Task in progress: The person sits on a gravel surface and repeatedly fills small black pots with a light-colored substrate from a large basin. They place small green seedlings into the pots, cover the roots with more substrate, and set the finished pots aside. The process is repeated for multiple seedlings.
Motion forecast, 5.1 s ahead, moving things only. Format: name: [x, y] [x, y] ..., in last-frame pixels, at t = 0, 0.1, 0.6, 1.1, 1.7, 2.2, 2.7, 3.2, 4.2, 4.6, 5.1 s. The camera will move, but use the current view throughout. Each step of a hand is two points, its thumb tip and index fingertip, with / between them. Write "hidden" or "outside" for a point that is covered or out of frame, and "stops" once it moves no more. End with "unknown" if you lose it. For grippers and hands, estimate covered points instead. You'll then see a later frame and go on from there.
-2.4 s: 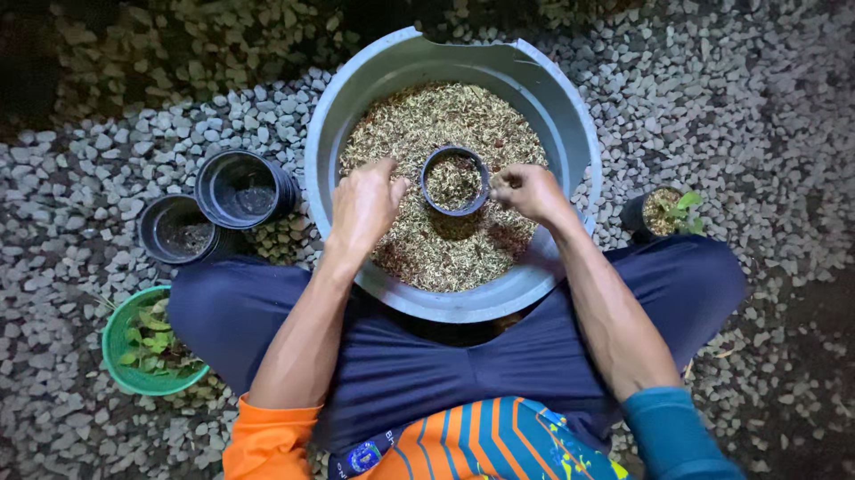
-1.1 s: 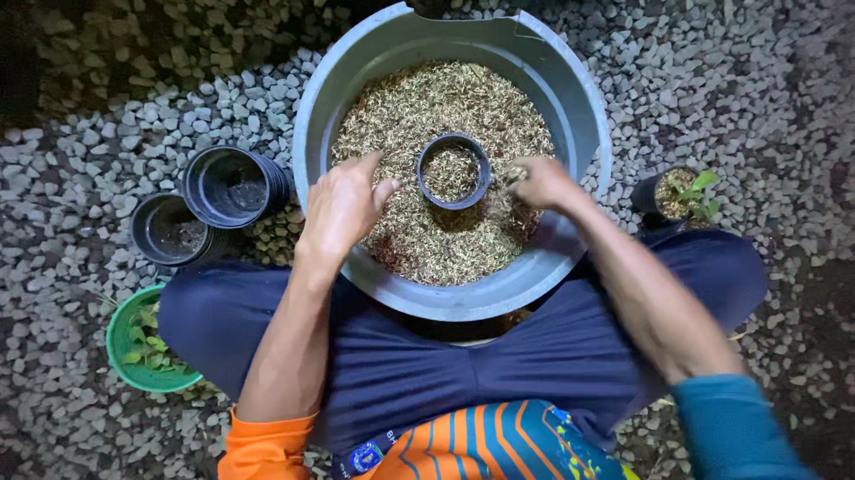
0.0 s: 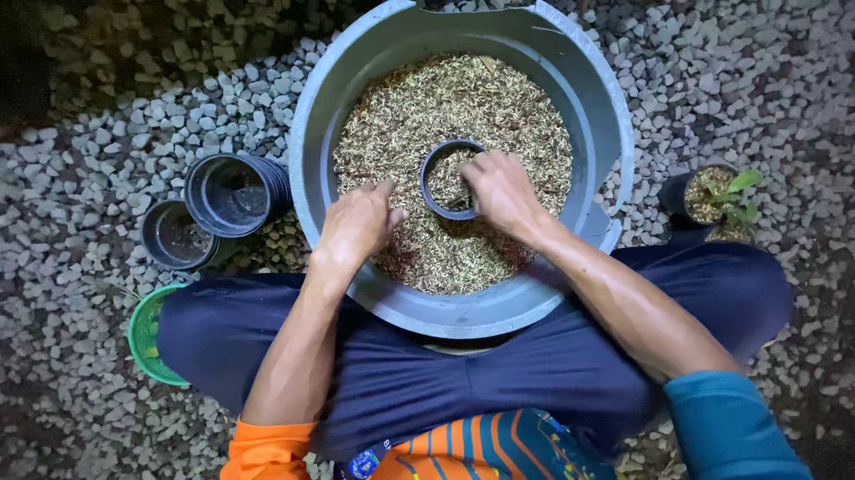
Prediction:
green leafy seedling: hidden hidden hidden hidden hidden hidden [162, 333] [130, 344] [456, 185] [451, 177] [452, 170]
left hand: [403, 211]/[387, 192] [400, 210]/[383, 192] [382, 199]/[368, 186] [128, 258]/[108, 246] [188, 337]/[184, 335] [211, 332]/[201, 337] [193, 333]/[207, 348] [109, 356]/[131, 353] [441, 193]/[441, 206] [434, 194]/[440, 204] [436, 187]/[430, 195]
right hand: [482, 179]/[462, 166] [492, 171]/[484, 170] [481, 181]/[475, 164] [506, 191]/[514, 176] [481, 213]/[490, 188] [485, 211]/[488, 191] [492, 206]/[493, 189] [490, 204]/[496, 183] [503, 181]/[504, 170] [482, 185]/[480, 172] [479, 181]/[475, 175]

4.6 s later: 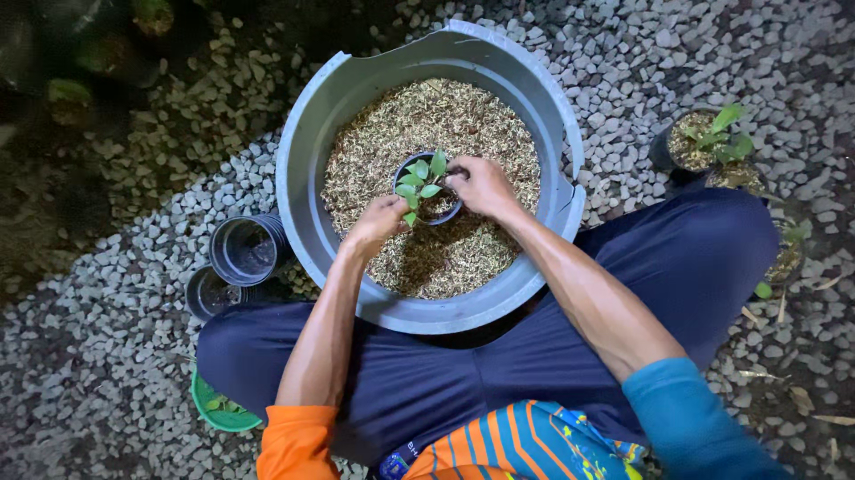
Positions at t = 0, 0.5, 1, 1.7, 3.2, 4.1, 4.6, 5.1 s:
green leafy seedling: [422, 181] [419, 176] [421, 178] [416, 172] [415, 170] [422, 171] [428, 168] [440, 161]
left hand: [410, 200]/[419, 209] [405, 191]/[405, 202] [400, 195]/[402, 203] [405, 179]/[404, 185] [403, 181]/[406, 190] [413, 178]/[396, 171] [432, 171]/[410, 157] [444, 184]/[444, 142]
right hand: [451, 181]/[449, 171] [449, 179]/[445, 175] [468, 279]/[463, 241] [455, 177]/[458, 162] [458, 181]/[450, 161] [456, 253]/[463, 244] [464, 178]/[480, 151] [462, 175]/[472, 149]

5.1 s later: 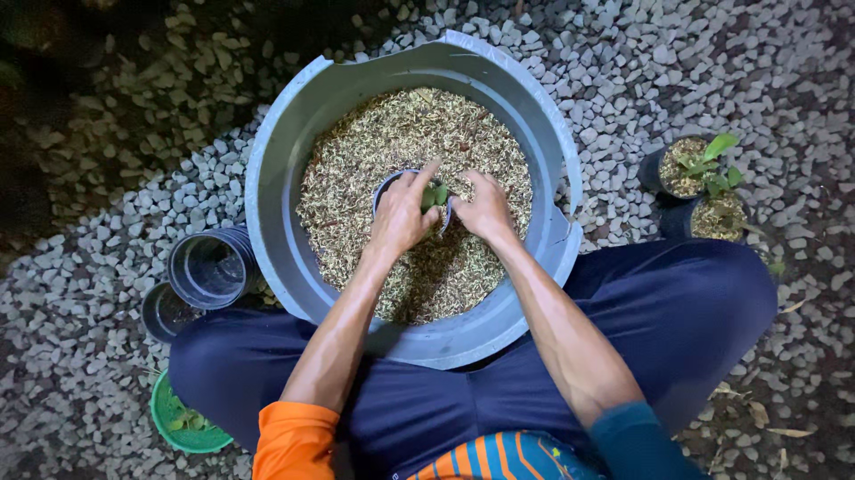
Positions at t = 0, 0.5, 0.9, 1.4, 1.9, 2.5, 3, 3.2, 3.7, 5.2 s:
green leafy seedling: [432, 197] [426, 207] [423, 205] [423, 205] [422, 202] [407, 202] stops
left hand: [433, 213]/[435, 169] [429, 211]/[427, 202] [429, 207]/[427, 198] [429, 207]/[427, 198] [429, 193]/[412, 162] [435, 248]/[425, 276] [402, 215]/[384, 208] [390, 215]/[366, 209] [423, 201]/[421, 173] [401, 172]/[404, 161]
right hand: [453, 201]/[464, 172] [444, 189]/[447, 154] [445, 194]/[434, 181] [456, 176]/[445, 155] [449, 286]/[459, 257] [462, 189]/[475, 170] [473, 188]/[474, 168] [467, 166]/[466, 161] [481, 135]/[466, 125] [457, 237]/[455, 219]

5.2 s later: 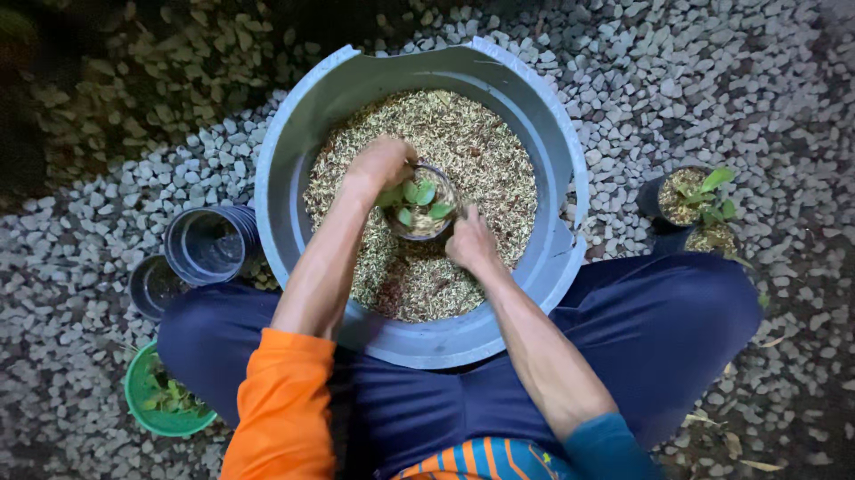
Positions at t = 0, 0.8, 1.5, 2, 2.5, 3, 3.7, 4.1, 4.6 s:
green leafy seedling: [415, 197] [415, 202] [415, 202] [409, 203] [414, 207] [412, 227] [436, 223] [434, 209] [434, 213]
left hand: [412, 173]/[416, 162] [394, 255]/[419, 229] [413, 230]/[408, 222] [406, 245]/[397, 219] [380, 195]/[378, 179] [380, 232]/[392, 236] [433, 244]/[428, 209] [429, 220]/[423, 205] [424, 221]/[420, 208]
right hand: [458, 243]/[457, 225] [442, 241]/[444, 234] [450, 229]/[449, 209] [412, 231]/[417, 226] [452, 218]/[470, 181] [442, 170]/[423, 156] [480, 168]/[449, 161] [441, 264]/[455, 252] [432, 265]/[433, 254]

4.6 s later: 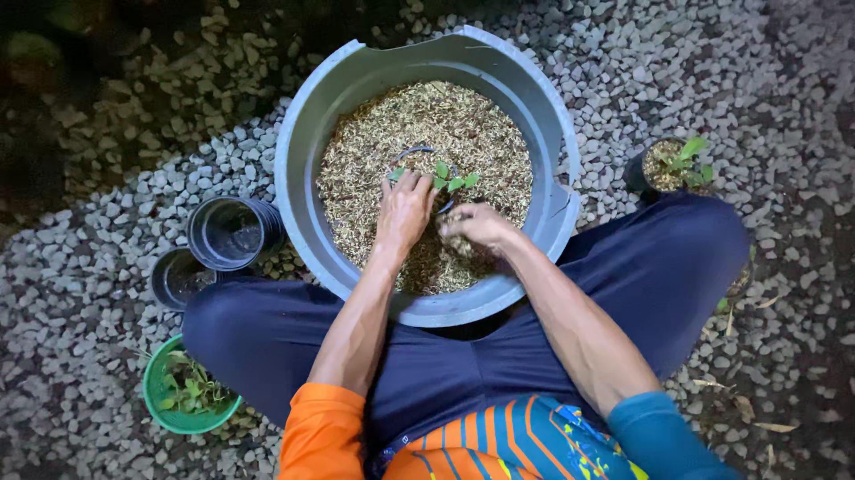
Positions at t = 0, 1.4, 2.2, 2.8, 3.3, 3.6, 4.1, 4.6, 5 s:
small black plastic pot: [422, 183] [421, 176] [433, 192] [440, 198] [399, 159] [416, 193] [426, 211] [403, 171] [419, 190]
green leafy seedling: [442, 180] [434, 167] [434, 174] [440, 179] [387, 134] [407, 170] [428, 197] [399, 148] [420, 175]
left hand: [433, 190]/[428, 179] [370, 159]/[369, 149] [391, 170]/[390, 158] [410, 175]/[409, 166] [349, 149]/[364, 142] [368, 157]/[382, 155] [390, 174]/[392, 161] [361, 154]/[361, 147] [381, 167]/[377, 156]
right hand: [442, 234]/[442, 225] [460, 171]/[453, 179] [458, 150]/[446, 137] [453, 160]/[444, 146] [479, 125]/[453, 115] [466, 152]/[426, 161] [442, 168]/[425, 189] [446, 243]/[440, 239] [455, 150]/[456, 145]

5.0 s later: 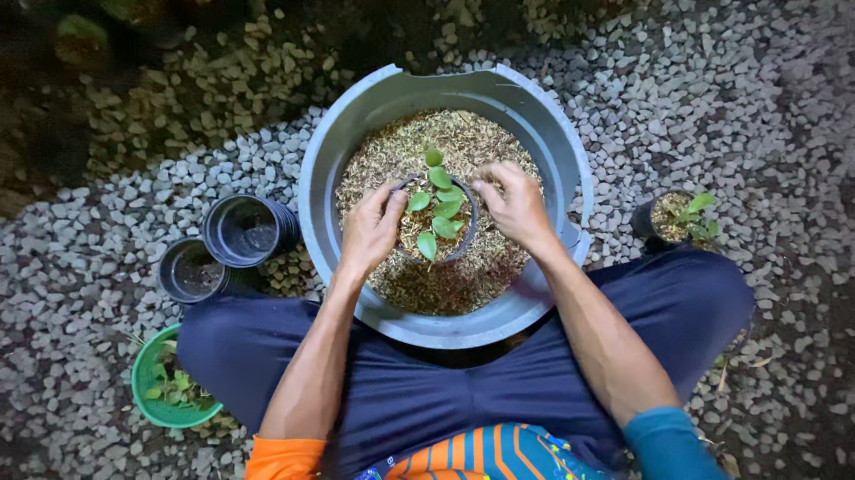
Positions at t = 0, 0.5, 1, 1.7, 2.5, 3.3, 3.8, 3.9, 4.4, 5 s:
small black plastic pot: [434, 219] [436, 215] [431, 205] [427, 195] [440, 218] [416, 193] [416, 190] [420, 191] [425, 189] [428, 194]
green leafy seedling: [438, 205] [440, 202] [432, 187] [425, 174] [440, 203] [412, 171] [412, 167] [416, 170] stops
left hand: [402, 194]/[399, 182] [407, 192]/[404, 182] [397, 183]/[398, 173] [389, 180]/[391, 174] [404, 193]/[409, 184] [376, 177]/[377, 175] [372, 177]/[376, 176] [377, 180]/[381, 180] [384, 175]/[384, 173] [387, 181]/[387, 176]
right hand: [474, 186]/[476, 181] [468, 201]/[458, 168] [468, 208]/[460, 181] [465, 217]/[466, 174] [494, 190]/[476, 155] [462, 235]/[451, 205] [440, 241]/[448, 225] [436, 236]/[446, 227] [447, 250]/[430, 225] [474, 222]/[463, 188]

